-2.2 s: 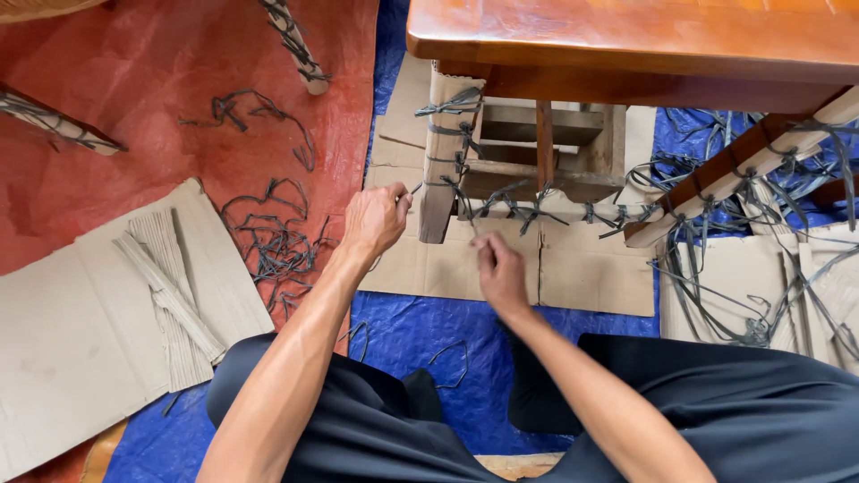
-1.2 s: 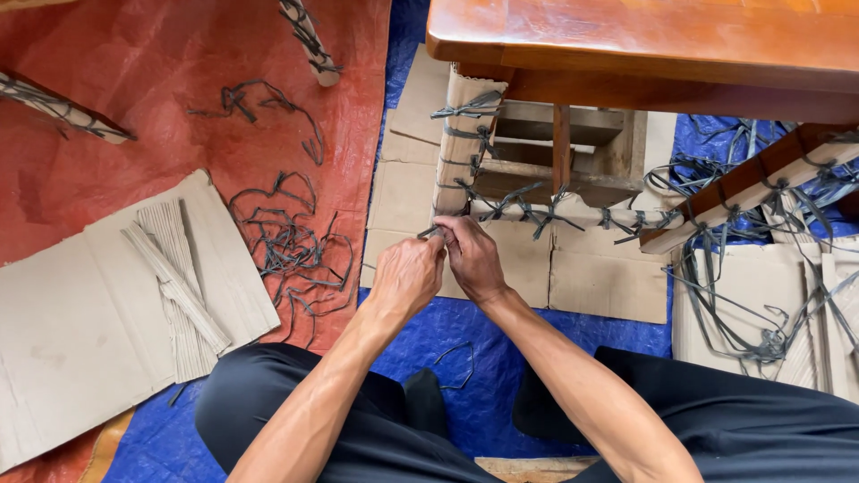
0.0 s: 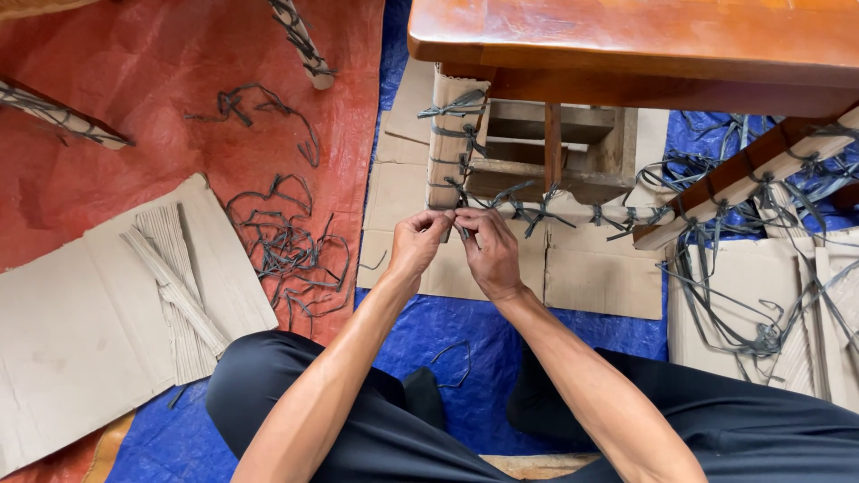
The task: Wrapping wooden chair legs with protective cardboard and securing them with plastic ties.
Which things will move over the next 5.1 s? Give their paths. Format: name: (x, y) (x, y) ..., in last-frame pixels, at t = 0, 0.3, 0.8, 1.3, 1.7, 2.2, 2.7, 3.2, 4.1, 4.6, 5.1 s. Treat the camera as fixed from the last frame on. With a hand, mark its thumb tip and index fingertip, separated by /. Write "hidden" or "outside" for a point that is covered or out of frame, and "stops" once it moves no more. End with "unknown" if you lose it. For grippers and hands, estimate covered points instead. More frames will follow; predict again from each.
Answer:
left hand: (450, 215)/(454, 225) (430, 214)/(432, 221) (415, 203)/(413, 206) (414, 203)/(413, 208) (428, 205)/(427, 211) (448, 207)/(452, 213) (449, 215)/(452, 212) (447, 215)/(451, 213) (447, 211)/(451, 215) (437, 211)/(440, 209) (445, 215)/(441, 216)
right hand: (459, 230)/(463, 221) (472, 217)/(477, 220) (489, 212)/(496, 212) (459, 212)/(464, 211) (464, 206)/(467, 208) (465, 210)/(461, 218) (464, 229)/(461, 228) (459, 226)/(456, 222) (457, 215)/(457, 206) (453, 216)/(454, 209) (457, 206)/(461, 212)

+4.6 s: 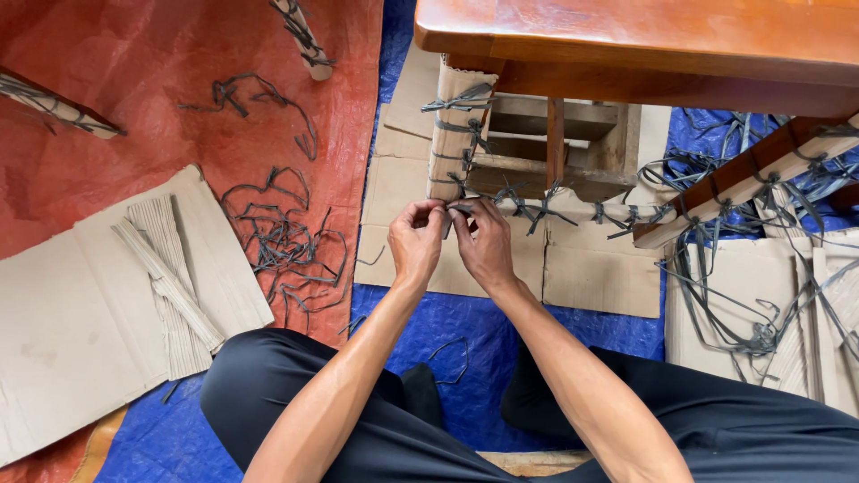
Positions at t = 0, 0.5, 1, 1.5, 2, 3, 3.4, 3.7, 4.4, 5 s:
thin gray plastic tie: (373, 260) (373, 260) (373, 260) (375, 254) (472, 295) (470, 252) (457, 252) (450, 249) (435, 202) (434, 254)
left hand: (437, 206)/(440, 205) (445, 210)/(441, 211) (422, 230)/(415, 223) (392, 276)/(383, 265) (469, 282)/(475, 281) (414, 209)/(415, 205) (432, 193)/(442, 198) (439, 194)/(443, 189) (363, 169)/(380, 170) (401, 253)/(412, 253)
right hand: (453, 211)/(454, 205) (457, 202)/(461, 207) (479, 222)/(479, 223) (470, 301)/(471, 306) (476, 294)/(472, 273) (472, 214)/(470, 215) (463, 202)/(464, 200) (465, 188)/(457, 184) (478, 245)/(474, 245) (450, 254)/(447, 244)

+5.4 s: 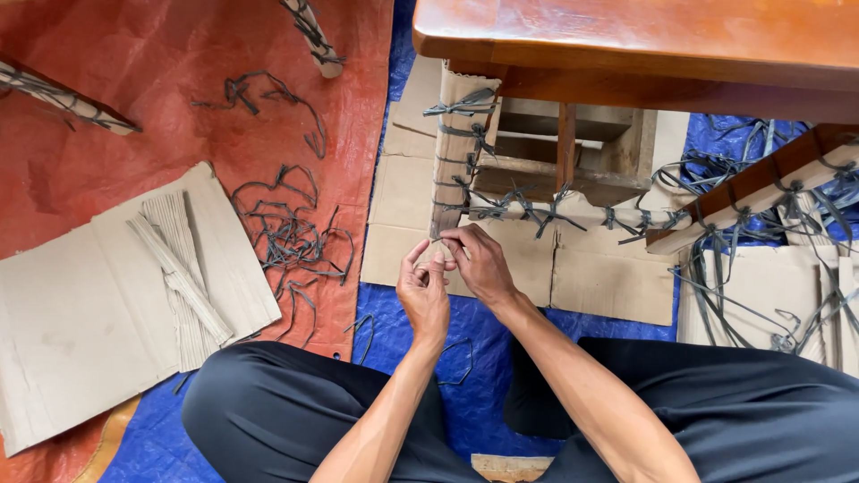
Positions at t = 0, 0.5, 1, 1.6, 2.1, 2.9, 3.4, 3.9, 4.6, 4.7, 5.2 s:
thin gray plastic tie: (438, 241) (437, 241) (442, 243) (440, 247) (455, 235) (458, 223) (452, 226) (452, 223) (457, 221) (456, 222) (453, 228)
left hand: (441, 255)/(432, 242) (433, 247)/(429, 244) (442, 250)/(441, 234) (435, 239)/(438, 227) (453, 231)/(458, 241) (424, 222)/(430, 222) (423, 223)/(429, 223) (426, 224)/(432, 225) (443, 221)/(440, 224) (448, 219)/(445, 226) (448, 222)/(454, 227)
right hand: (447, 242)/(448, 232) (447, 260)/(438, 238) (450, 243)/(449, 237) (448, 248)/(445, 237) (457, 243)/(461, 238) (494, 238)/(502, 234) (461, 233)/(467, 229) (463, 226)/(466, 224) (470, 221)/(473, 225) (470, 221)/(475, 226) (452, 245)/(447, 250)

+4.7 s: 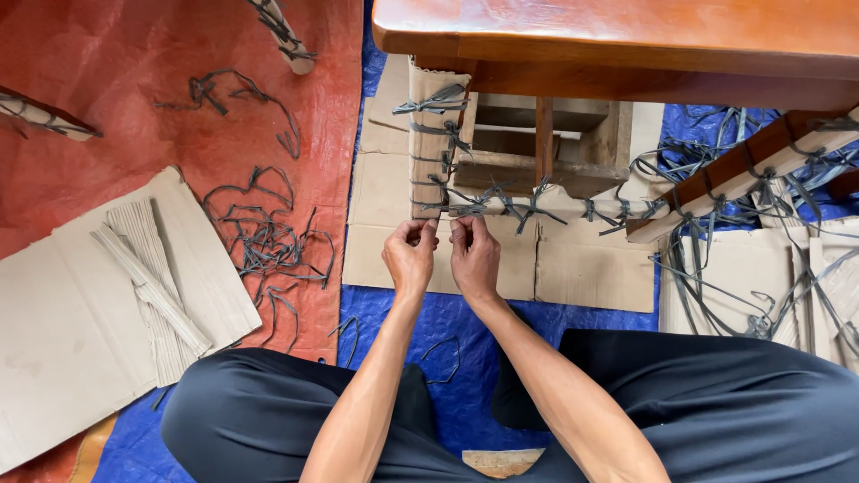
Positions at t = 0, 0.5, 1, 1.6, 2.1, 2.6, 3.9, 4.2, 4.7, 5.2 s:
gray plastic tie: hidden hidden hidden hidden hidden hidden (449, 252) (461, 252) (455, 241) (426, 213)
left hand: (432, 220)/(430, 227) (432, 222)/(439, 227) (429, 226)/(431, 226) (432, 227)/(421, 227) (421, 224)/(418, 224) (400, 234)/(396, 232) (453, 298)/(457, 287) (393, 231)/(392, 219) (416, 191)/(415, 200) (397, 208)/(390, 213)
right hand: (454, 222)/(459, 226) (437, 246)/(432, 251) (442, 231)/(435, 235) (443, 221)/(436, 230) (456, 219)/(446, 227) (469, 244)/(466, 245) (466, 250)/(458, 252) (467, 218)/(461, 223) (445, 207)/(436, 204) (460, 227)/(462, 232)

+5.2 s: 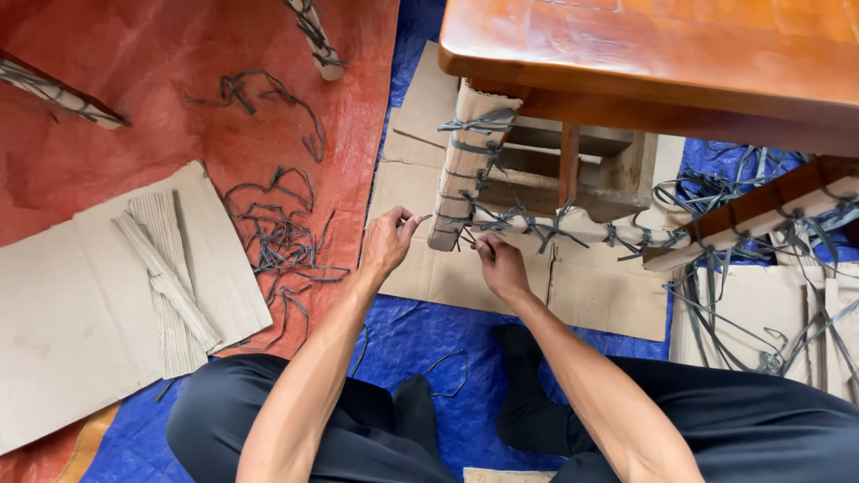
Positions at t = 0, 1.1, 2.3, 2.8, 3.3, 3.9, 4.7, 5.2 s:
gray plastic tie: (447, 225) (431, 248) (439, 251) (444, 248) (447, 247) (435, 243) (450, 243) (451, 245)
left hand: (420, 218)/(412, 222) (419, 258)/(420, 256) (431, 254)/(432, 245) (444, 245)/(436, 256) (429, 240)/(428, 247) (422, 238)/(421, 244) (431, 239)/(427, 243) (440, 244)/(439, 246)
right hand: (479, 242)/(480, 247) (449, 275)/(450, 268) (445, 267)/(441, 261) (452, 262)/(455, 253) (468, 250)/(474, 252) (453, 262)/(461, 258) (464, 243)/(471, 249) (462, 243)/(466, 254)

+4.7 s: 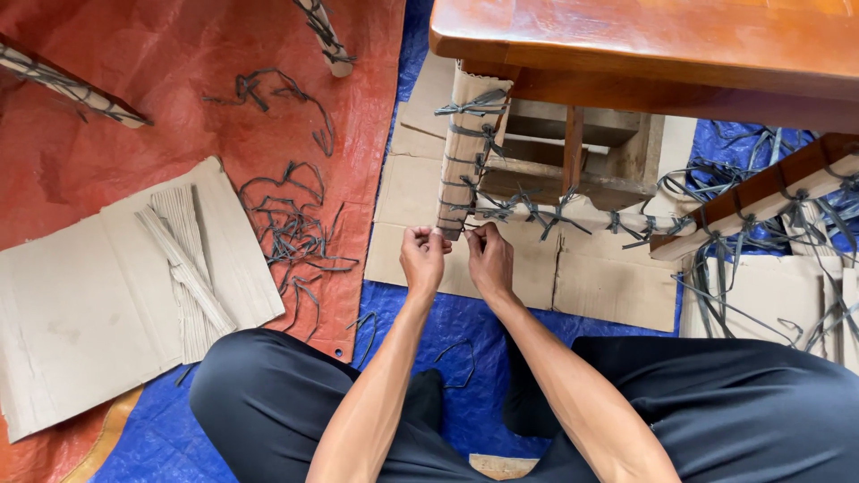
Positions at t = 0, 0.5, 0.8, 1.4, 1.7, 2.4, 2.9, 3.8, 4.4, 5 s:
gray plastic tie: (455, 232) (456, 234) (453, 242) (454, 243) (455, 241) (453, 234) (453, 235) (434, 238) stops
left hand: (435, 229)/(432, 232) (444, 232)/(444, 235) (447, 231)/(450, 234) (447, 233)/(450, 240) (448, 236)/(452, 237) (447, 236)/(442, 236) (445, 237)/(443, 233) (443, 297)/(438, 293) (490, 323)/(487, 317) (536, 344)/(534, 332)
right hand: (467, 231)/(476, 237) (466, 231)/(470, 242) (459, 242)/(453, 252) (454, 245)/(448, 252) (460, 241)/(456, 245) (460, 233)/(452, 237) (464, 231)/(458, 238) (495, 290)/(492, 292) (533, 316)/(532, 317) (532, 331)/(532, 335)

